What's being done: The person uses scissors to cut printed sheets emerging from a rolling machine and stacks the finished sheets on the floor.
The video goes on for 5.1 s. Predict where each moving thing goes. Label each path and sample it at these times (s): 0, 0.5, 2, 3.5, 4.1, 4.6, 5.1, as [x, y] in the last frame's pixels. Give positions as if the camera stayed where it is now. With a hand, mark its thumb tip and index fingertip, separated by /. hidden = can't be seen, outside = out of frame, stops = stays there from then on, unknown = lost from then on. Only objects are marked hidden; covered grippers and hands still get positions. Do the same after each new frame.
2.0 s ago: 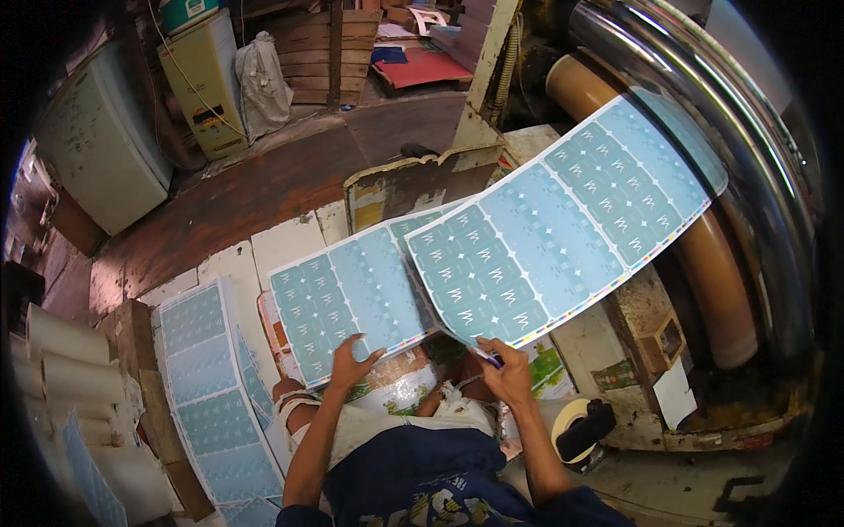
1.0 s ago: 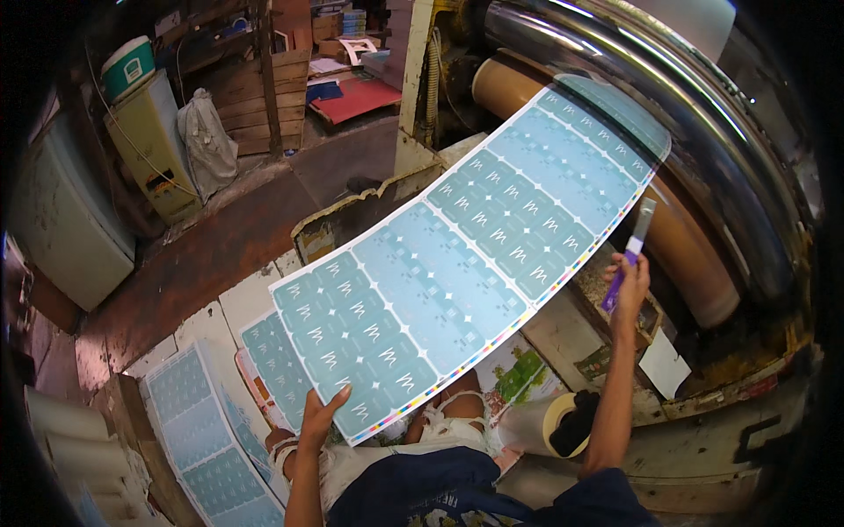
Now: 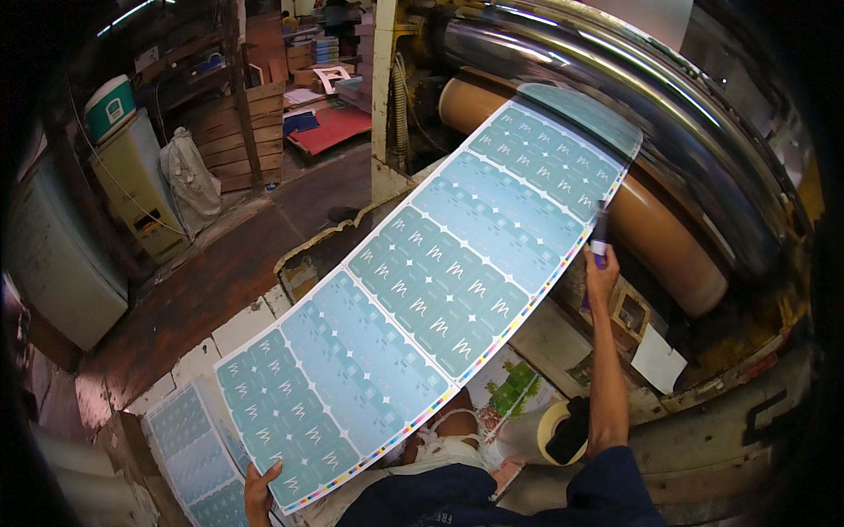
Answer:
purple-handled knife: [599, 246] [576, 244] [527, 325] [572, 253] [611, 282] [650, 218] [621, 218]
blue and teal printed sheet: [400, 323] [375, 347] [338, 350] [269, 395] [269, 395] [269, 395] hidden
blue and teal printed sheet: [547, 158] [571, 167] [497, 222] [514, 205] [461, 264] [462, 267] [431, 293]
left hand: [276, 466]/[267, 452] [256, 498]/[241, 483] [291, 458]/[254, 432] [488, 292]/[475, 284] [387, 407]/[382, 399] [357, 424]/[349, 410] [307, 455]/[298, 437]
right hand: [589, 245]/[591, 249] [598, 253]/[588, 217] [504, 318]/[502, 308] [573, 273]/[566, 267] [614, 283]/[612, 273] [652, 215]/[643, 216] [623, 215]/[619, 220]

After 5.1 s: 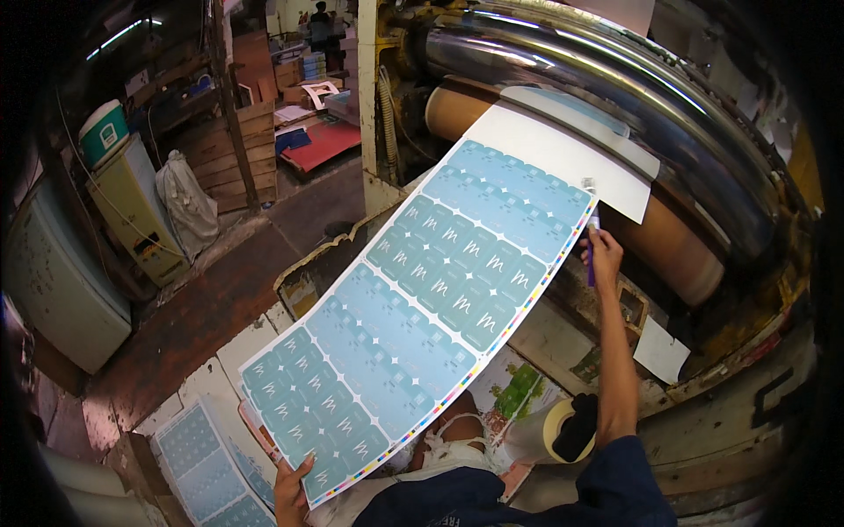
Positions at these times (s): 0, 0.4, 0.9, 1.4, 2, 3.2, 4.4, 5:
purple-handled knife: [592, 232] [612, 225] [623, 225] [617, 260] [572, 324] [393, 465] [370, 491] [384, 484]
blue and teal printed sheet: [422, 310] [419, 318] [364, 348] [348, 371] [362, 345] stops
blank white sheet: [561, 155] [562, 159] [586, 151] [520, 221] [412, 306] outside hidden hidden
left hand: [310, 460]/[303, 445] [299, 467]/[292, 453] [270, 481]/[257, 473] [279, 459]/[271, 452] [307, 468]/[261, 442] outside outside outside
right hand: [593, 229]/[590, 233] [624, 236]/[626, 212] [636, 228]/[631, 212] [616, 296]/[605, 270] [525, 365]/[512, 346] outside outside outside

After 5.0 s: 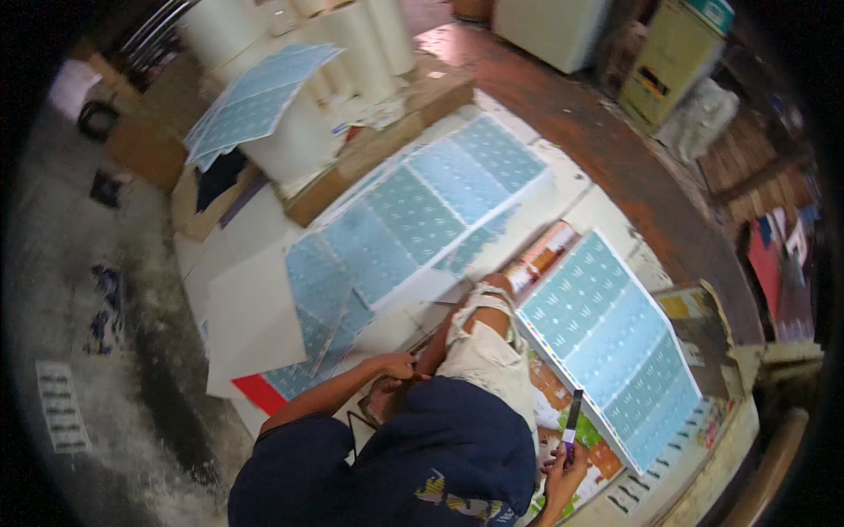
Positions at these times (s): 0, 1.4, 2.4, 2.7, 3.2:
purple-handled knife: [570, 432] outside outside outside outside
right hand: [566, 448]/[572, 442] outside outside outside outside

